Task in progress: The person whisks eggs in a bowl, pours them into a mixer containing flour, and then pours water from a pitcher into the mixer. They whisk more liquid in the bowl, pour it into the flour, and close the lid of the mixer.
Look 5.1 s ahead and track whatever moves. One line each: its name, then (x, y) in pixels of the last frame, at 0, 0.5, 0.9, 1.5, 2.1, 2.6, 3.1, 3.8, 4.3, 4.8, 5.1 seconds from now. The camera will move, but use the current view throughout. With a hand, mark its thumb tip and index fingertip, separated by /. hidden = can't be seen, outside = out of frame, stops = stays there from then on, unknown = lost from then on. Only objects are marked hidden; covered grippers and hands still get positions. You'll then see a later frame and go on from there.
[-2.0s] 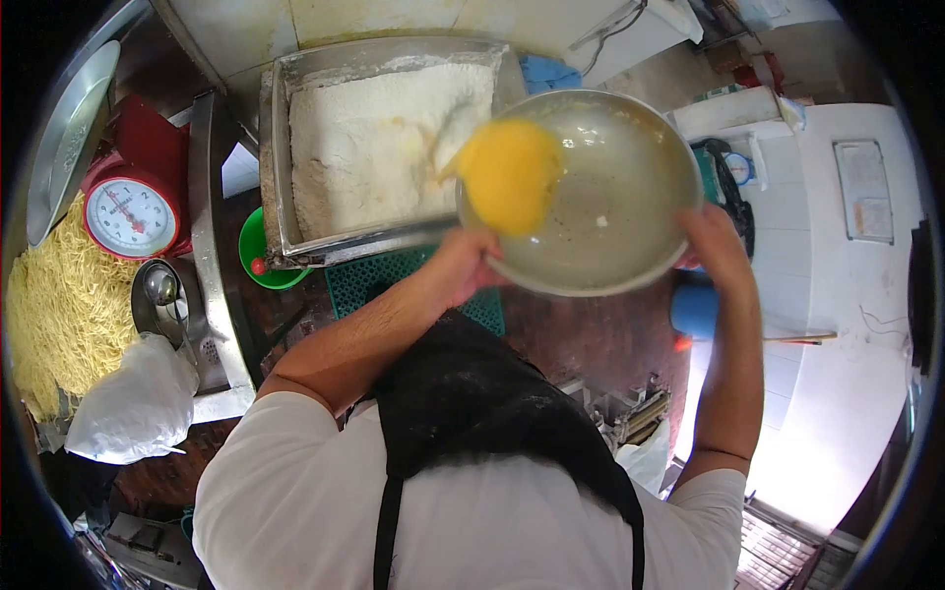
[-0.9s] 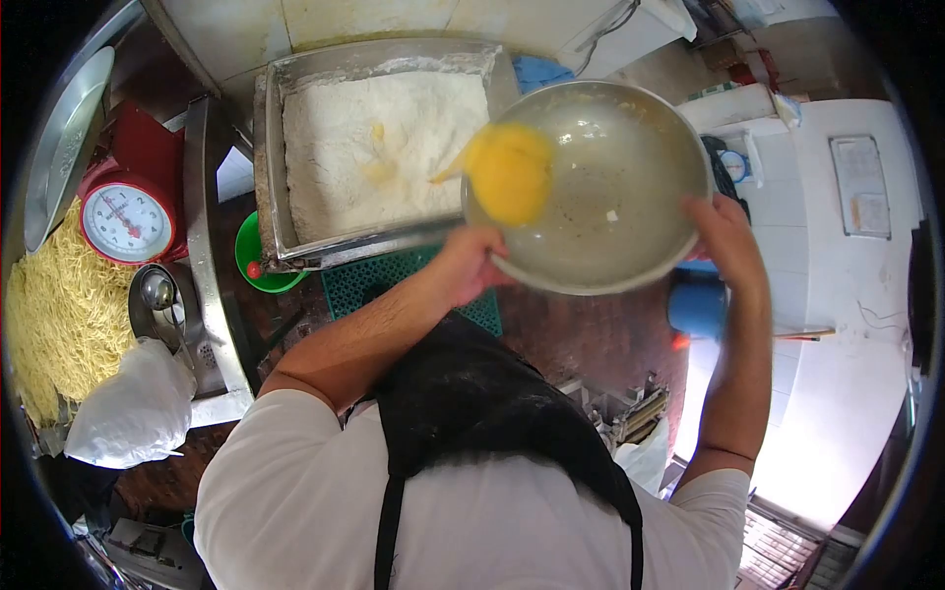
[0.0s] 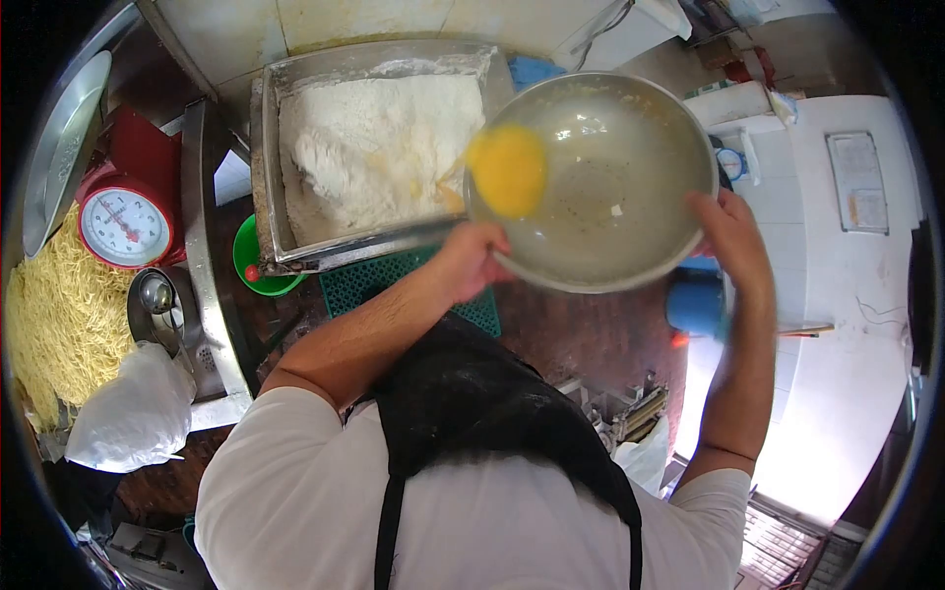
stainless steel mixing bowl: (592, 181) (596, 178) (601, 175) (606, 173) (607, 190) (586, 283) (527, 394) (377, 523) (327, 552) (340, 571) (341, 588)
left hand: (505, 244)/(525, 230) (508, 240)/(530, 228) (511, 236)/(532, 227) (512, 232)/(535, 224) (511, 240)/(530, 226) (521, 344)/(516, 318) (504, 458)/(494, 440) outside/(458, 580) (480, 559)/(482, 550) outside/(387, 581) (373, 589)/(371, 581)
right hand: (696, 194)/(687, 201) (699, 190)/(691, 200) (704, 185)/(694, 197) (708, 184)/(698, 196) (710, 223)/(698, 225) (659, 304)/(648, 298) (599, 359)/(586, 343) (402, 516)/(394, 506) (323, 547)/(325, 544) (326, 565)/(327, 560) (316, 587)/(315, 575)

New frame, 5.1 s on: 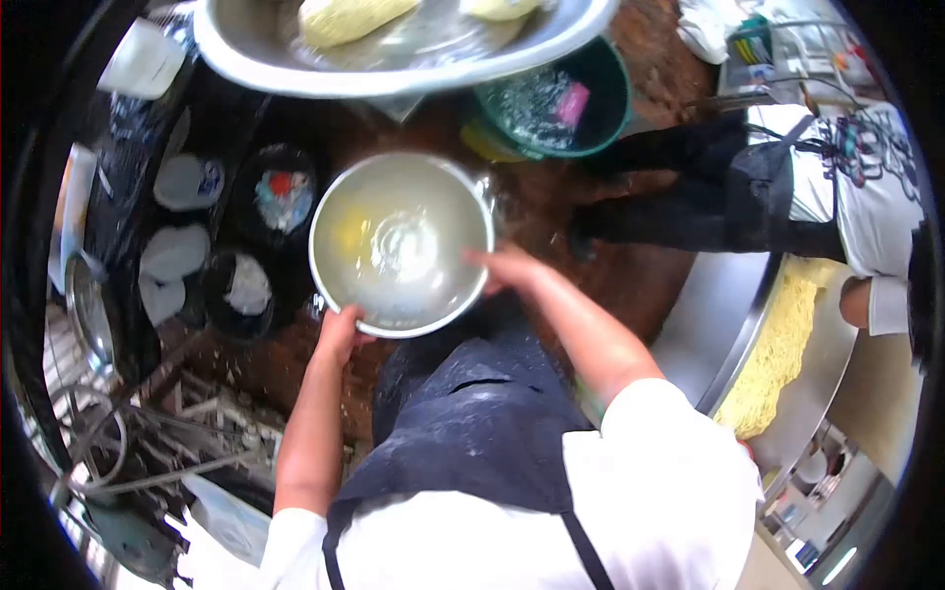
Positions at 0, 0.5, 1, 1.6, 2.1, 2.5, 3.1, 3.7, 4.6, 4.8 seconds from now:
stainless steel mixing bowl: (402, 245) (425, 221) (402, 198) (383, 205) (374, 239) (324, 156) (372, 186) (323, 161) (374, 177) (382, 177)
pink plastic pitcher: (571, 103) (573, 99) (565, 89) (458, 259) (447, 282) (476, 240) (430, 256) (458, 228) hidden hidden
left hand: (362, 311)/(363, 299) (410, 270)/(406, 267) (404, 251)/(402, 251) (396, 258)/(396, 254) (376, 279)/(381, 277) (320, 193)/(290, 184) (365, 245)/(366, 243) (315, 210)/(285, 198) (367, 229)/(364, 225) (371, 229)/(368, 224)
right hand: (471, 246)/(473, 250) (576, 109)/(562, 113) (574, 98)/(580, 96) (454, 268)/(455, 254) (455, 292)/(459, 277) (479, 251)/(480, 237) (401, 246)/(410, 235) (445, 177)/(451, 187) (517, 105)/(509, 109) (509, 103)/(506, 105)

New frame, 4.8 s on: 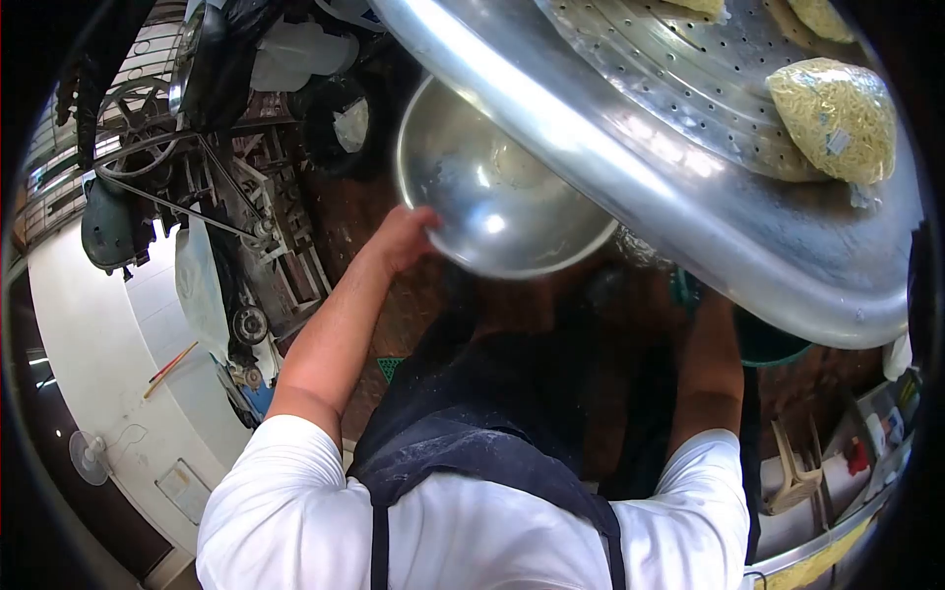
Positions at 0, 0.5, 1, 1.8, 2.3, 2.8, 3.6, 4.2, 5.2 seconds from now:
stainless steel mixing bowl: (506, 174) (518, 181) (488, 202) (427, 209) (437, 218) (443, 215) (454, 206) (437, 222) (369, 314)
pink plastic pitcher: hidden hidden (735, 264) (458, 313) (443, 375) (612, 384) (720, 298) (736, 348) (468, 532)
left hand: (438, 217)/(447, 205) (436, 231)/(445, 219) (412, 256)/(427, 242) (371, 258)/(386, 250) (376, 268)/(391, 256) (381, 271)/(396, 259) (383, 273)/(398, 258) (359, 279)/(377, 260) (296, 307)/(316, 296)
right hand: (716, 223)/(713, 219) (713, 226)/(721, 219) (730, 304)/(733, 296) (449, 335)/(474, 331) (410, 333)/(449, 322) (592, 341)/(643, 337) (713, 308)/(729, 306) (705, 360)/(712, 360) (448, 525)/(462, 522)

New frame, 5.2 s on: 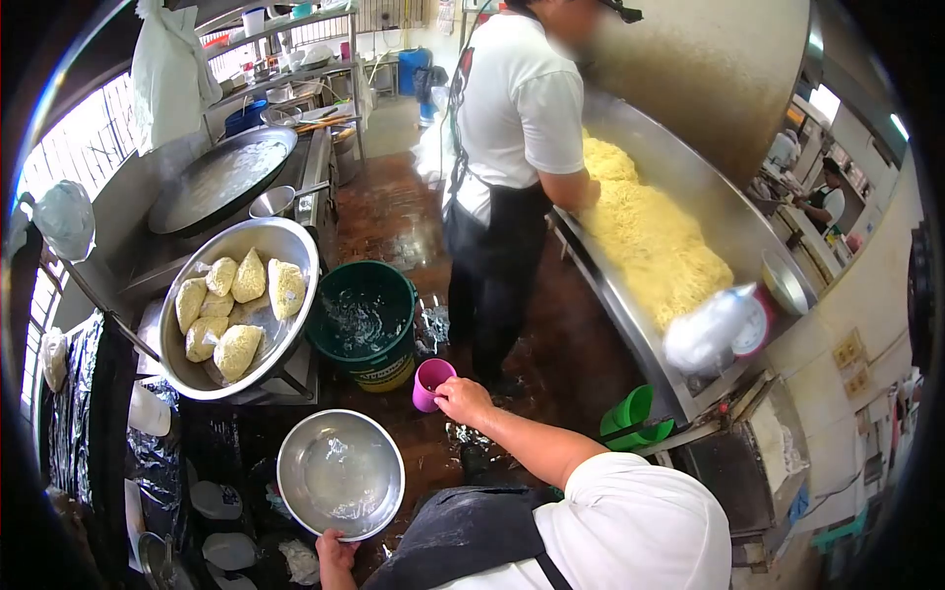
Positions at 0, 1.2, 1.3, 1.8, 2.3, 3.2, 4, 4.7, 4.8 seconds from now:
stainless steel mixing bowl: (341, 475) (390, 400) (387, 402) (358, 409) (345, 418) (343, 450) (332, 450) (348, 432) (349, 432)
pink plastic pitcher: (433, 385) (497, 382) (494, 383) (468, 391) (455, 393) (424, 393) (354, 321) hidden hidden
left hand: (337, 532)/(339, 523) (333, 475)/(342, 460) (332, 476)/(339, 461) (318, 483)/(326, 470) (311, 492)/(316, 478) (330, 522)/(330, 507) (345, 488)/(341, 487) (339, 455)/(337, 455) (341, 456)/(339, 456)
right hand: (439, 400)/(440, 395) (483, 407)/(485, 402) (482, 408)/(484, 403) (471, 409)/(473, 403) (461, 409)/(462, 403) (439, 411)/(439, 411) (367, 321)/(371, 324) (372, 350)/(376, 350) (368, 345)/(372, 348)

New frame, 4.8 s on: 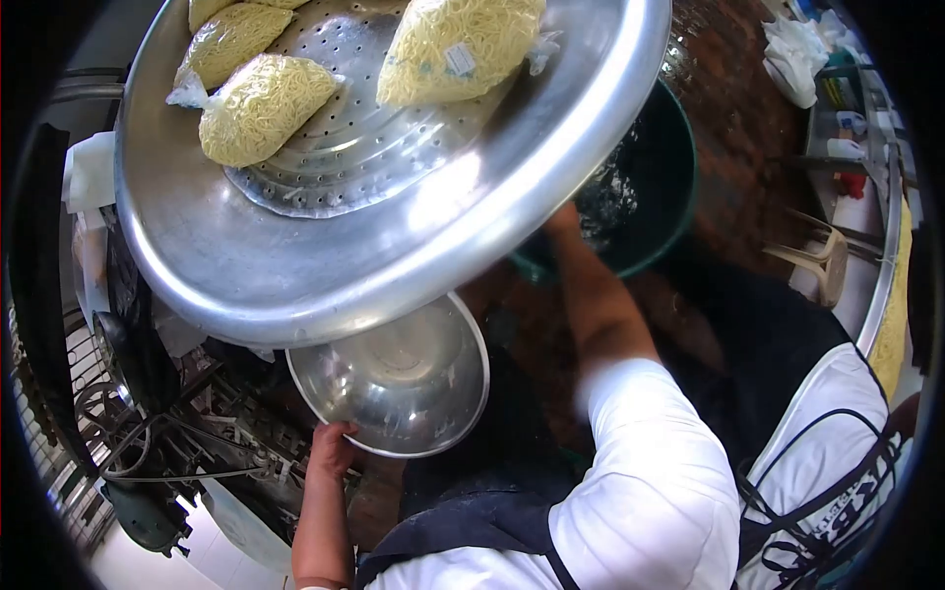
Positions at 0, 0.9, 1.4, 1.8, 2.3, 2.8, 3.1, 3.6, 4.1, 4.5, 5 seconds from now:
stainless steel mixing bowl: (390, 369) (361, 349) (360, 376) (342, 425) (316, 548) outside outside outside outside outside outside
pink plastic pitcher: hidden (532, 291) (580, 337) (598, 258) (611, 165) stops
left hand: (349, 426)/(349, 406) (344, 409)/(345, 385) (342, 431)/(344, 406) (345, 472)/(348, 453) (340, 561)/(334, 546) outside outside (547, 565)/(548, 558) (561, 564)/(558, 558) (568, 560)/(565, 556) (561, 564)/(561, 559)
right hand: (543, 197)/(545, 200) (428, 417)/(434, 397) (411, 449)/(432, 408) (475, 299)/(490, 254) (352, 530)/(352, 515) outside/(315, 589) outside outside outside outside outside

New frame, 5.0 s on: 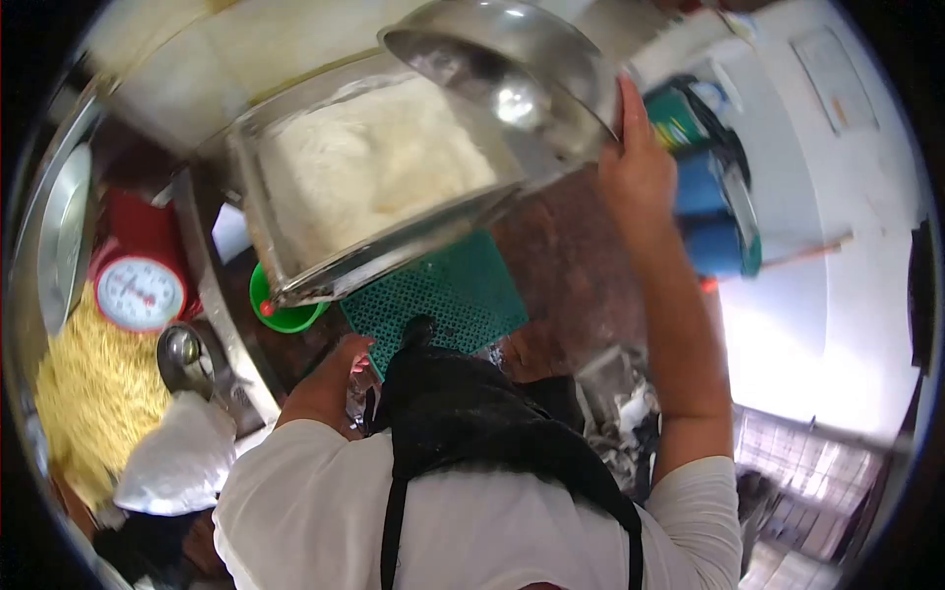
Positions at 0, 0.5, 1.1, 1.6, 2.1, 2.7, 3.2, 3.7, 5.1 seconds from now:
stainless steel mixing bowl: (502, 77) (576, 527) outside outside outside outside outside outside hidden
wide stainless steel bowl: outside outside outside outside outside outside outside outside (523, 318)
metal wire whisk: outside outside outside outside outside outside outside outside (589, 249)
left hand: (373, 341)/(371, 348) (472, 366)/(464, 365) (551, 535)/(549, 525) (582, 577)/(577, 568) outside outside outside outside (451, 367)/(456, 342)
right hand: (619, 145)/(631, 86) (547, 547)/(554, 544) outside outside outside outside outside outside (622, 336)/(620, 305)

